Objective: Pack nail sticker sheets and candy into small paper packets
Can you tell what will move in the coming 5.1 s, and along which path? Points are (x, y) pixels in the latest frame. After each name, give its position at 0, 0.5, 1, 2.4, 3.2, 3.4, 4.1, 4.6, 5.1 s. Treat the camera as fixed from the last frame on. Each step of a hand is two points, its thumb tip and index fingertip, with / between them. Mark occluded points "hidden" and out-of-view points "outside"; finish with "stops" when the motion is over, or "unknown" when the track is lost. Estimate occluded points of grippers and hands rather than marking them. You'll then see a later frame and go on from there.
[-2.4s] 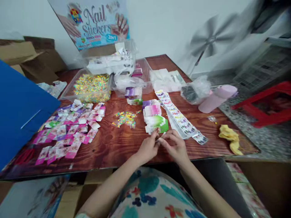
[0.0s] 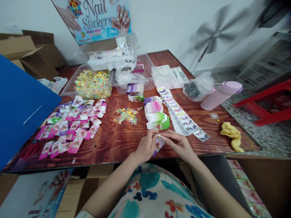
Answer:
small purple paper packet: (158, 145) (148, 139) hidden hidden hidden hidden hidden hidden hidden
stack of flat purple packets: (153, 99) (153, 99) (153, 99) (152, 100) (153, 98) (153, 98) (150, 94) (168, 84) (171, 135)
left hand: (156, 136)/(158, 133) (140, 129)/(145, 128) unknown
right hand: (162, 140)/(158, 135) (156, 143)/(157, 127) (168, 129)/(167, 126) (148, 95)/(150, 96) unknown

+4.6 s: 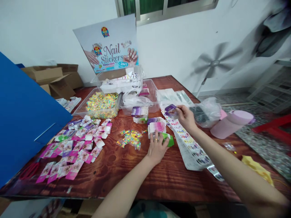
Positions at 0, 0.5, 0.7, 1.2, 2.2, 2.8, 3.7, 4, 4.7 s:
stack of flat purple packets: (171, 111) (177, 171) (169, 172) (173, 170) (169, 171) stops
small purple paper packet: hidden hidden hidden hidden (168, 175) (153, 172) (155, 183) (156, 182) (158, 184)
left hand: (168, 147)/(168, 137) (164, 151)/(163, 145) (169, 170)/(164, 159) (168, 175)/(162, 165) (169, 178)/(168, 173) (159, 180)/(157, 176) (150, 167)/(151, 165) (153, 169)/(153, 165) (154, 171)/(155, 166)
right hand: (176, 109)/(174, 109) (175, 160)/(172, 163) (172, 160)/(167, 159) (172, 170)/(177, 166) unknown

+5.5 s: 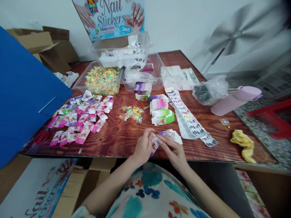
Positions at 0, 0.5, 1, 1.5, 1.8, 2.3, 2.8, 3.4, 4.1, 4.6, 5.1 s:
small purple paper packet: hidden hidden (168, 137) (165, 136) (163, 139) (161, 140) (159, 142) (158, 144) hidden hidden hidden
left hand: (151, 134)/(154, 132) (95, 113)/(88, 109) (172, 141)/(170, 139) (165, 140)/(165, 137) (176, 150)/(169, 141) (167, 143)/(164, 135) (155, 133)/(155, 133) (154, 134)/(155, 132) (86, 108)/(82, 105) (165, 144)/(160, 137) (165, 143)/(160, 136)
right hand: (159, 142)/(155, 135) (168, 139)/(173, 136) (175, 137)/(174, 139) (166, 137)/(165, 137) (168, 136)/(165, 130) (165, 137)/(164, 136) (162, 138)/(160, 136) (162, 143)/(157, 136) (170, 134)/(173, 127) (167, 136)/(169, 134) (168, 133)/(169, 135)

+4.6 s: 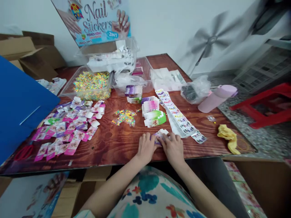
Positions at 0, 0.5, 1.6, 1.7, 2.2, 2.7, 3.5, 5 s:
left hand: (159, 145)/(154, 139) (159, 144)/(154, 137) (154, 147)/(155, 145) (158, 149)/(156, 146) (162, 149)/(154, 137) (150, 140)/(151, 138) (149, 141)/(150, 137) (155, 143)/(155, 139)
right hand: (161, 137)/(163, 135) (161, 134)/(162, 136) (154, 146)/(157, 150) (155, 146)/(158, 148) (158, 141)/(158, 140) (157, 143)/(156, 141) (155, 148)/(150, 140) (156, 142)/(158, 143)

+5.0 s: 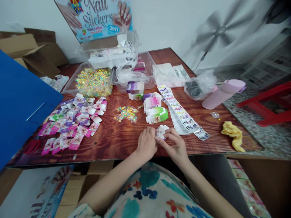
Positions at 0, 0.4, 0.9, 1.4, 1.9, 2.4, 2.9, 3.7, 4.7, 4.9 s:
small purple paper packet: (159, 136) (156, 139) (158, 139) (157, 143) (157, 144) (157, 143) (157, 145) (144, 139) hidden hidden
left hand: (156, 140)/(157, 136) (169, 149)/(161, 146) (169, 149)/(162, 140) (157, 136)/(156, 135) (155, 136)/(155, 133) (155, 134)/(156, 132) (155, 137)/(156, 134) (137, 127)/(140, 128) (160, 140)/(156, 133) (161, 138)/(157, 134)
right hand: (158, 138)/(160, 139) (162, 136)/(158, 135) (159, 138)/(159, 135) (161, 138)/(159, 136) (159, 137)/(157, 135) (160, 140)/(157, 136) (160, 142)/(155, 139) (159, 140)/(157, 130) (161, 130)/(161, 130) (164, 130)/(163, 131)

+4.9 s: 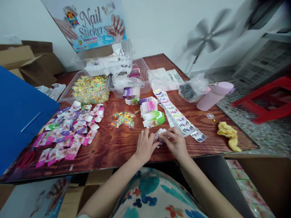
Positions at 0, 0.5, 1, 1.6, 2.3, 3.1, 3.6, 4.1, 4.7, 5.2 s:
small purple paper packet: (159, 138) (157, 139) (156, 139) (155, 142) (155, 144) (151, 147) (131, 148) hidden hidden hidden
left hand: (159, 142)/(155, 138) (154, 141)/(155, 138) (166, 148)/(159, 141) (152, 132)/(152, 133) (152, 135)/(154, 134) (148, 136)/(151, 136) (124, 137)/(129, 137) (88, 123)/(85, 118) (160, 146)/(162, 146) (156, 144)/(154, 140)
right hand: (161, 134)/(160, 135) (156, 138)/(157, 142) (159, 137)/(157, 134) (158, 138)/(155, 136) (157, 138)/(153, 136) (155, 144)/(149, 139) (146, 144)/(142, 134) (157, 138)/(159, 137) (159, 140)/(158, 141) (154, 138)/(153, 138)

